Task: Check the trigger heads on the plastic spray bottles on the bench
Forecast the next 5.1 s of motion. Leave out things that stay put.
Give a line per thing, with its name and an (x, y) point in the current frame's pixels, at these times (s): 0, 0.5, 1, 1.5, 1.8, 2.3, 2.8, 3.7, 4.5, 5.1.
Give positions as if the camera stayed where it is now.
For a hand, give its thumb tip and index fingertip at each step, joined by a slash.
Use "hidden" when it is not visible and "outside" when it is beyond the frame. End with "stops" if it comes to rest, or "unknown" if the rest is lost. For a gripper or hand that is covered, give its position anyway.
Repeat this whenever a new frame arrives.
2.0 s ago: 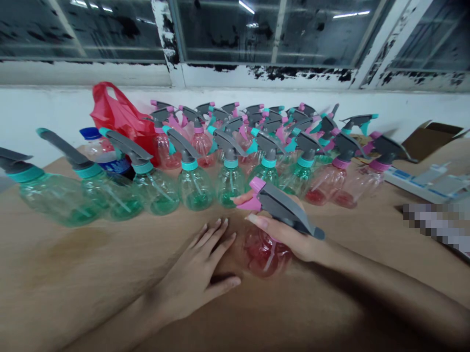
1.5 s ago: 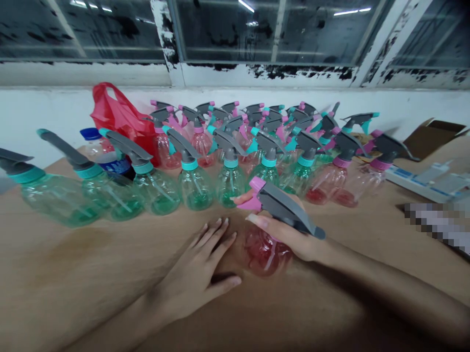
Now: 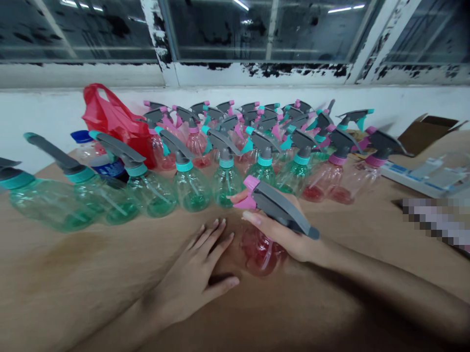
pink spray bottle with grey trigger head: (266, 236) (266, 236) (269, 238) (266, 238) (264, 240) (268, 241) (349, 230) (397, 169) (396, 177) (396, 177)
left hand: (237, 281)/(233, 236) (237, 282)/(234, 236) (236, 281)/(235, 235) (238, 280)/(235, 230) (237, 280)/(232, 235) (236, 275)/(235, 235) (288, 266)/(292, 235) (355, 239)/(364, 218) (351, 246)/(363, 230) (182, 263)/(190, 239)
right hand: (245, 220)/(236, 207) (246, 221)/(237, 206) (246, 218)/(255, 222) (246, 232)/(239, 207) (247, 241)/(240, 203) (257, 264)/(264, 218) (355, 246)/(351, 218) (400, 171)/(406, 160) (416, 197)/(423, 180) (209, 263)/(203, 253)

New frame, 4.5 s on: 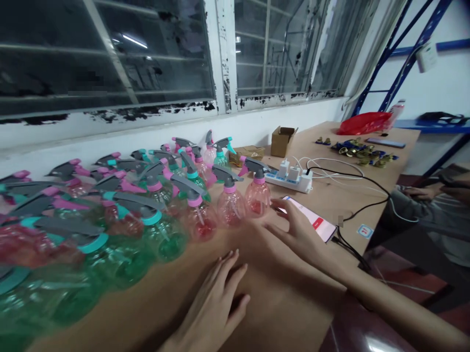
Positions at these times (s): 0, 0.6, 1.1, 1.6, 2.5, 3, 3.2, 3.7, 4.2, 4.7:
left hand: (242, 295)/(248, 269) outside unknown
right hand: (264, 225)/(269, 203) outside unknown

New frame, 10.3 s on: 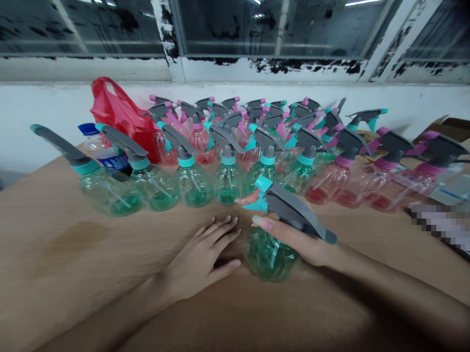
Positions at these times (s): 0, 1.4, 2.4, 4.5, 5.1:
green spray bottle with grey trigger head: (275, 242) (275, 241) (276, 243) (48, 206) (53, 202)
green spray bottle with grey trigger head: (104, 184) (104, 184) (104, 184) (104, 184) (103, 199)
left hand: (239, 263)/(241, 231) (239, 263)/(241, 231) (239, 263)/(241, 230) (50, 213)/(47, 191) (55, 212)/(42, 187)
right hand: (255, 223)/(247, 209) (256, 221)/(246, 208) (253, 220)/(257, 220) (40, 163)/(74, 138) (57, 172)/(69, 150)

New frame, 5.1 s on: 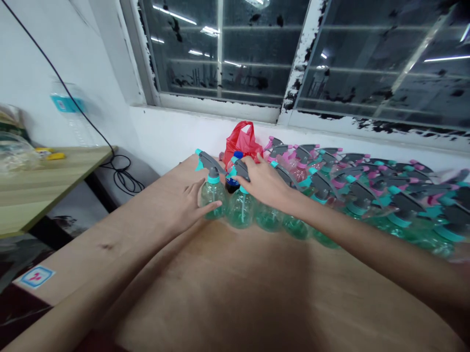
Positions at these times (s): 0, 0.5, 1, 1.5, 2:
green spray bottle with grey trigger head: (242, 200) (245, 228) (315, 284) (390, 304) hidden
left hand: (220, 201)/(209, 180) (247, 253)/(235, 216) (354, 335)/(326, 266) outside/(394, 283) (334, 291)/(330, 252)
right hand: (238, 176)/(242, 162) (241, 209)/(245, 187) (354, 334)/(321, 234) (424, 286)/(403, 254) unknown

